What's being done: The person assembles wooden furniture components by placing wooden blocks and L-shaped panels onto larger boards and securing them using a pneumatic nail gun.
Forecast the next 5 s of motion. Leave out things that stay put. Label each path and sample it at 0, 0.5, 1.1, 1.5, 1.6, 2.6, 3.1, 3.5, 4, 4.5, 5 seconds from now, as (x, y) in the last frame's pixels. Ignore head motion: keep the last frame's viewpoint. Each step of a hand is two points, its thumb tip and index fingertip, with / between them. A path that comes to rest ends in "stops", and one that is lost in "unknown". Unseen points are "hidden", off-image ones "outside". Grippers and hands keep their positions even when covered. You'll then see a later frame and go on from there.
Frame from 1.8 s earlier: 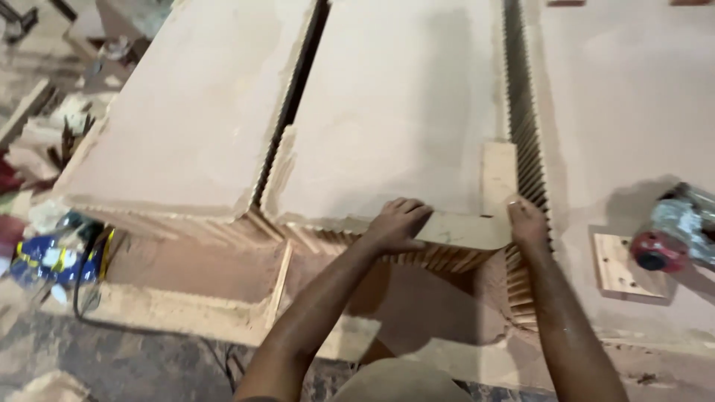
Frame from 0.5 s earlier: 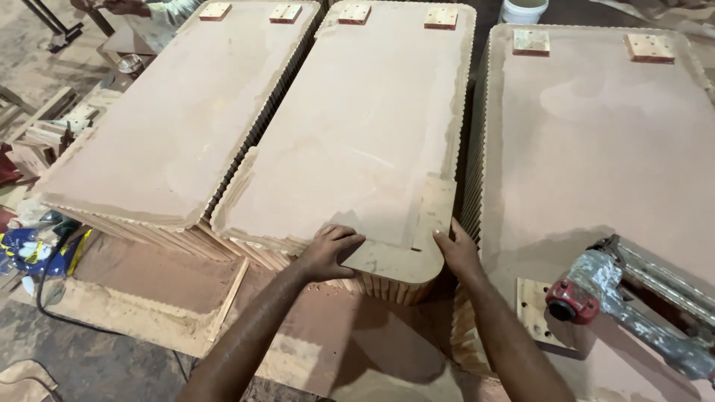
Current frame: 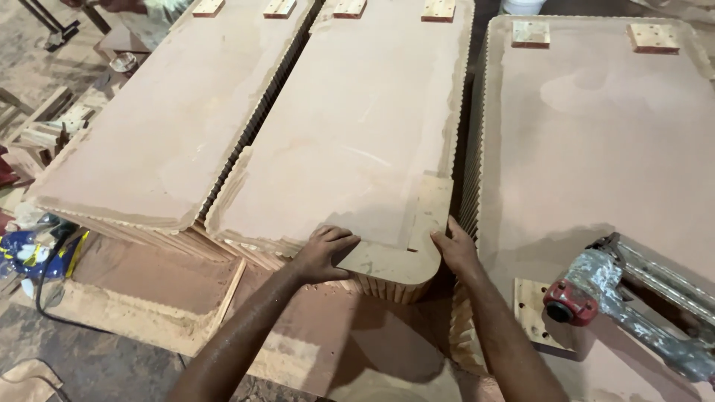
right hand: (433, 231)/(438, 213) (433, 231)/(435, 214) (433, 230)/(433, 214) (436, 231)/(436, 224) (439, 237)/(440, 241) (443, 246)/(445, 238) (437, 212)/(445, 197) stops

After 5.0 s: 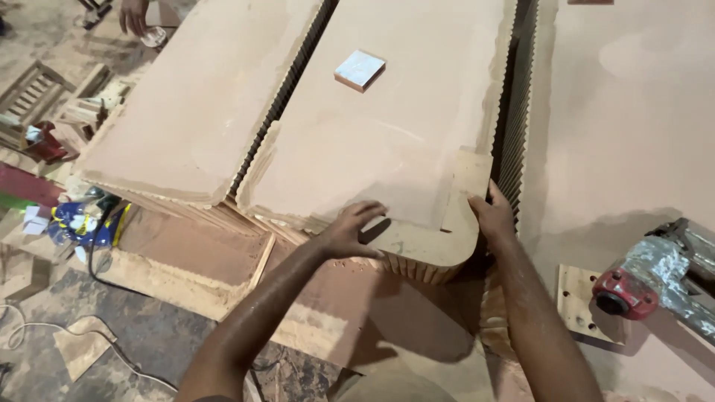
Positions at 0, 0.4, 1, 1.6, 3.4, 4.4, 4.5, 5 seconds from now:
L-shaped wooden panel: (450, 242) (450, 243) (449, 248) (449, 251) (361, 287) (436, 243) (445, 243) (451, 244)
square wooden block with four holes: (360, 69) (360, 69) (360, 69) (360, 75) (396, 269) (374, 220) (391, 215) (423, 203)
left hand: (379, 255)/(384, 202) (355, 138)/(332, 103) (367, 90)/(332, 52) (349, 83)/(326, 85) (379, 321)/(342, 264) (371, 268)/(350, 210) (379, 256)/(364, 196) (398, 229)/(415, 186)
right hand: (471, 194)/(475, 172) (470, 194)/(478, 173) (468, 206)/(484, 193) (467, 205)/(486, 188) unknown

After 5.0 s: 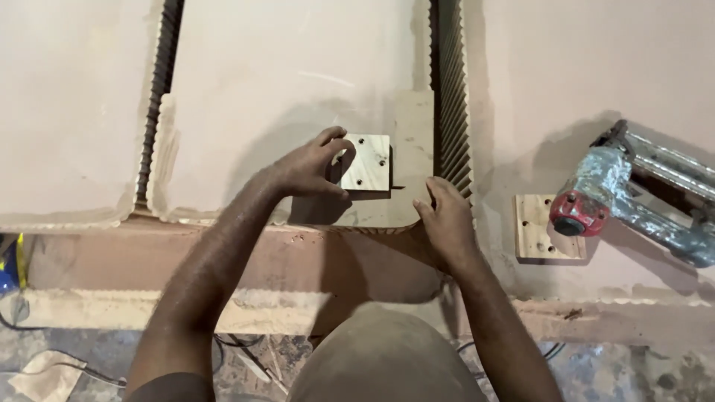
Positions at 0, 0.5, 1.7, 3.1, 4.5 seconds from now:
L-shaped wooden panel: (403, 201) (403, 203) (399, 205) (401, 207) (388, 209)
red and silver pneumatic nail gun: (626, 190) (626, 190) (626, 190) (626, 190) (453, 145)
left hand: (344, 200)/(351, 146) (347, 203)/(362, 158) (320, 237)/(344, 183) (333, 234)/(342, 184) (328, 232)/(338, 188)
right hand: (417, 202)/(432, 179) (416, 202)/(430, 180) (414, 167)/(417, 149) (439, 169)/(455, 133) (446, 172)/(461, 152)

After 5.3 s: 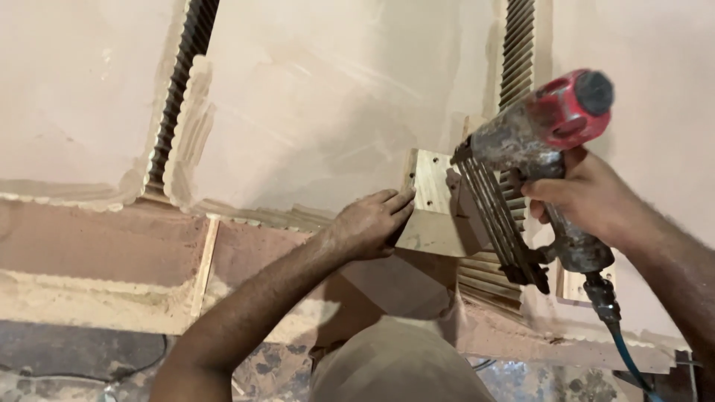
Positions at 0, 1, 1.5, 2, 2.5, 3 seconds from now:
L-shaped wooden panel: (442, 233) (410, 228) (403, 227) (433, 217) (450, 184) (450, 184)
red and silver pneumatic nail gun: (531, 162) (499, 196) (488, 208) (524, 187) (564, 217) outside
left hand: (387, 247)/(407, 201) (391, 254)/(390, 201) (392, 253)/(390, 200) (404, 243)/(396, 196) (427, 241)/(414, 199) (586, 323)/(588, 285)
right hand: (526, 190)/(525, 159) (504, 222)/(494, 187) (494, 240)/(480, 207) (524, 216)/(524, 202) (550, 238)/(562, 211) outside/(712, 277)

